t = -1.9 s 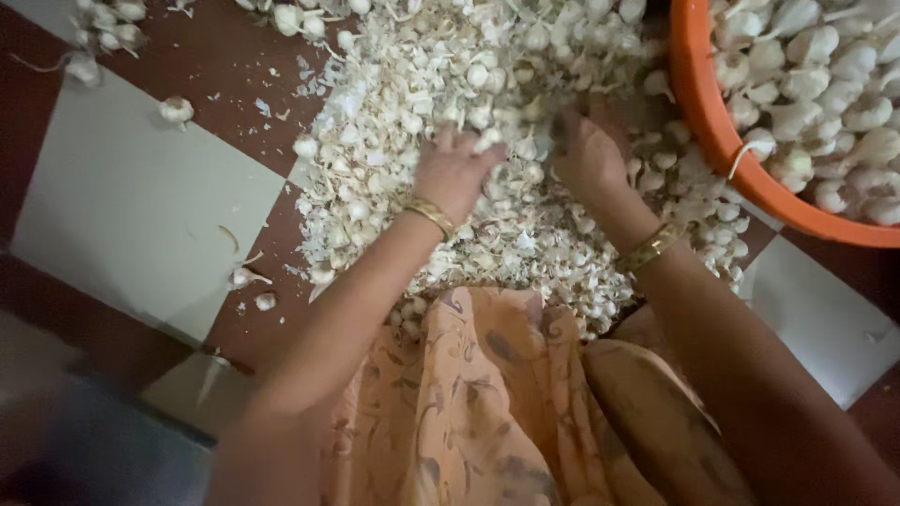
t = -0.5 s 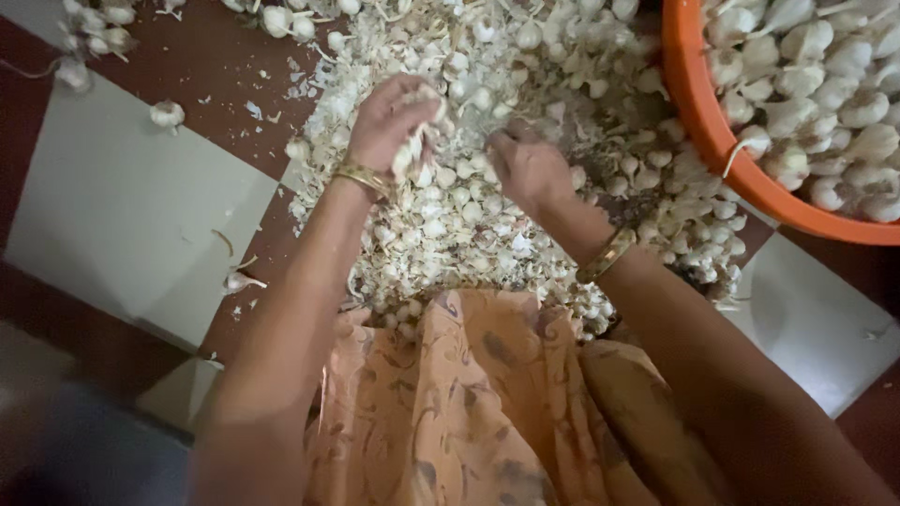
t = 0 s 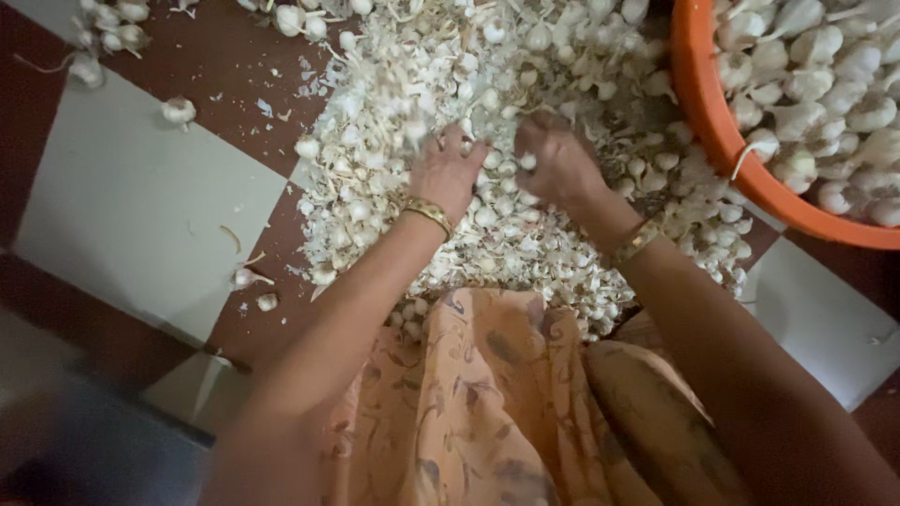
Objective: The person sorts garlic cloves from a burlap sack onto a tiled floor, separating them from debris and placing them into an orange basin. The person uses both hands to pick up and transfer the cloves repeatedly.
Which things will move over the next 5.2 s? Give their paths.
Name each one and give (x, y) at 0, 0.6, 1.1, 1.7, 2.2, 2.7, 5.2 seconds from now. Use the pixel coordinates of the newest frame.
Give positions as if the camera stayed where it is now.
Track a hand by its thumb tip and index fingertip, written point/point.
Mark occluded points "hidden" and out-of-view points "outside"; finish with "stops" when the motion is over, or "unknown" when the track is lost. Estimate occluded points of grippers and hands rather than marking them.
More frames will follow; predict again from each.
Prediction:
handful of garlic bulbs: (464, 141) (467, 109) (653, 63) hidden hidden hidden hidden
left hand: (452, 172)/(482, 140) (476, 101)/(471, 73) (648, 31)/outside (573, 87)/(556, 91) (535, 134)/(530, 110) (442, 115)/(438, 113) (534, 138)/(537, 78)
right hand: (524, 171)/(523, 145) (512, 99)/(503, 94) (669, 34)/(628, 25) (595, 66)/(585, 54) (601, 123)/(559, 126) (507, 200)/(485, 179) (515, 121)/(554, 54)

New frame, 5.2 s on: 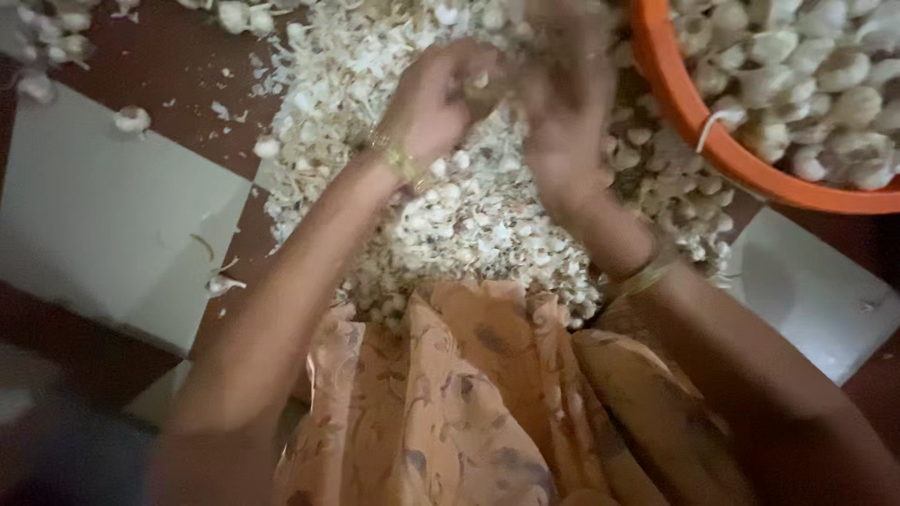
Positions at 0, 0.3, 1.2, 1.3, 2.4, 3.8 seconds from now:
left hand: (493, 125)/(492, 63) (390, 210)/(412, 144) (446, 162)/(435, 161) (431, 147)/(427, 131) (463, 154)/(459, 145) (428, 218)/(440, 202)
right hand: (464, 109)/(495, 36) (457, 262)/(418, 221) (482, 181)/(474, 171) (487, 166)/(485, 163) (532, 76)/(538, 88) (485, 199)/(470, 168)

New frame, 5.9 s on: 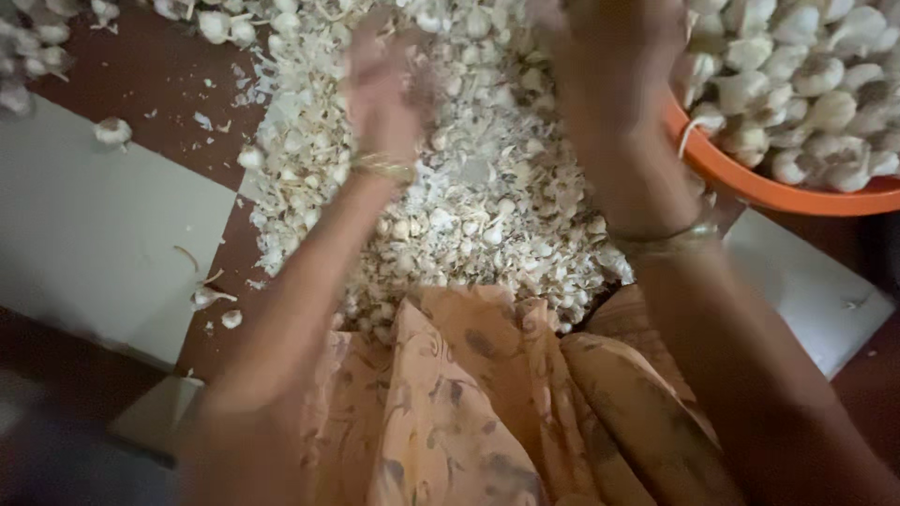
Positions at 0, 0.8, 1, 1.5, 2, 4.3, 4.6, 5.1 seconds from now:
left hand: (414, 46)/(411, 18) (431, 150)/(419, 157) (444, 221)/(446, 208) (436, 180)/(442, 163) (452, 88)/(459, 74) outside outside outside
right hand: (517, 15)/outside (465, 143)/(454, 124) (467, 202)/(454, 173) (491, 96)/(468, 67) (565, 75)/(579, 28) outside outside outside

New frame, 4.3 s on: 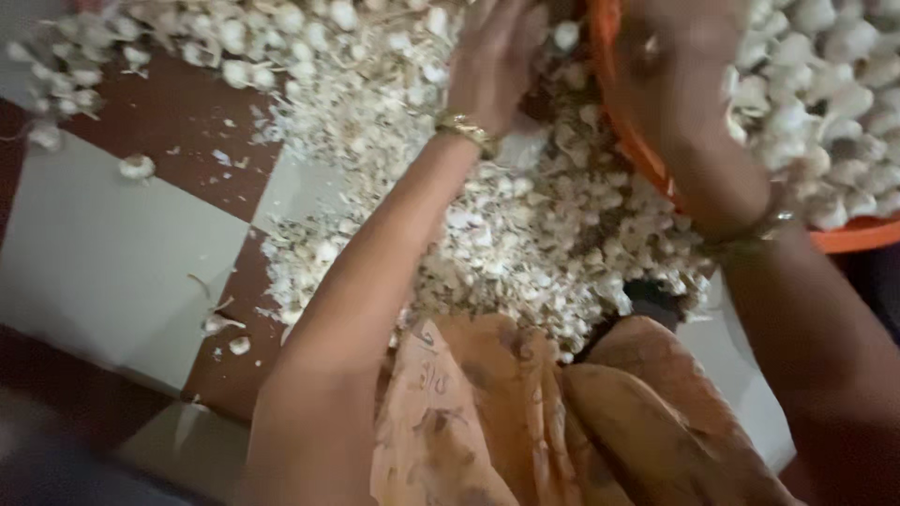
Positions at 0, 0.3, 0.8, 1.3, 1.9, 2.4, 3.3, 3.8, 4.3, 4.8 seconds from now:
left hand: (537, 24)/(546, 0) (401, 46)/(404, 16) outside outside (380, 18)/(387, 40) outside outside outside (423, 163)/(413, 83) (413, 232)/(414, 186)
right hand: (596, 40)/(589, 37) (464, 45)/(445, 17) (415, 2)/outside outside (386, 51)/(422, 43) outside outside (461, 1)/(478, 19) (410, 135)/(427, 69) (441, 283)/(421, 226)

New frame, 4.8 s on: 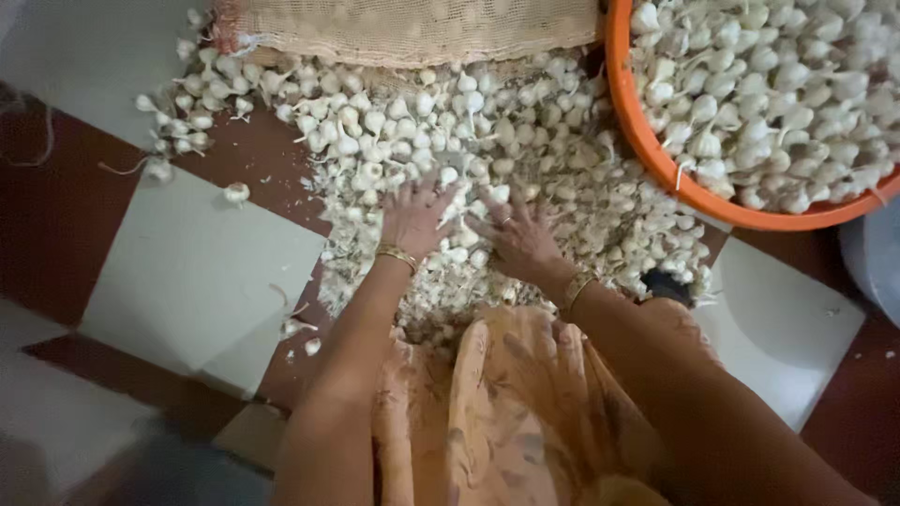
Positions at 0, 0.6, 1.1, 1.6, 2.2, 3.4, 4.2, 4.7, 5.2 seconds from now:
handful of garlic bulbs: hidden (409, 132) (443, 170) (455, 173) (458, 152) hidden hidden hidden hidden
left hand: (454, 227)/(454, 188) (432, 138)/(417, 119) (465, 201)/(459, 173) (461, 197)/(459, 160) (440, 133)/(448, 119) (509, 193)/(477, 138) (488, 184)/(489, 154) (423, 188)/(430, 137) (424, 234)/(424, 126)
right hand: (481, 267)/(463, 219) (483, 181)/(476, 161) (499, 110)/(503, 88) (470, 182)/(456, 143) (459, 141)/(474, 107) (533, 170)/(523, 135) (529, 170)/(520, 147) (475, 235)/(472, 155) (497, 238)/(489, 130)

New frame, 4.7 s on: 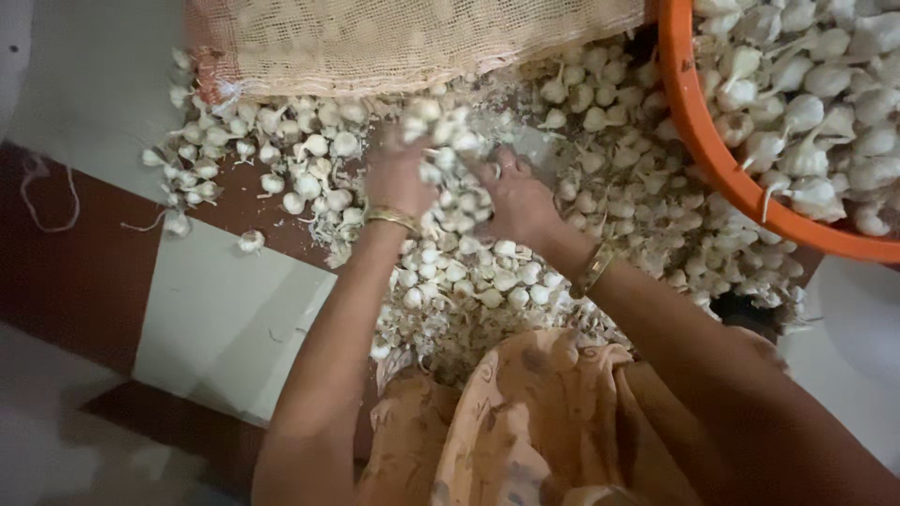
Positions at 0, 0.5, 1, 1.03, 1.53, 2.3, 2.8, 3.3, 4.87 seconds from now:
handful of garlic bulbs: (450, 162) (450, 174) (477, 187) (477, 187) (554, 106) hidden hidden hidden hidden
handful of garlic bulbs: hidden hidden hidden hidden hidden (470, 147) (504, 142) (497, 189) outside
left hand: (425, 190)/(427, 135) (426, 240)/(415, 125) (484, 238)/(458, 136) (483, 236)/(458, 136) (551, 158)/(551, 36) (424, 122)/(399, 106) (512, 173)/(502, 117) (472, 255)/(470, 133) outside
right hand: (481, 236)/(471, 150) (503, 239)/(485, 121) (501, 234)/(478, 134) (500, 232)/(477, 135) (561, 143)/(567, 44) (584, 144)/(589, 118) (523, 183)/(510, 103) (545, 229)/(515, 132) outside

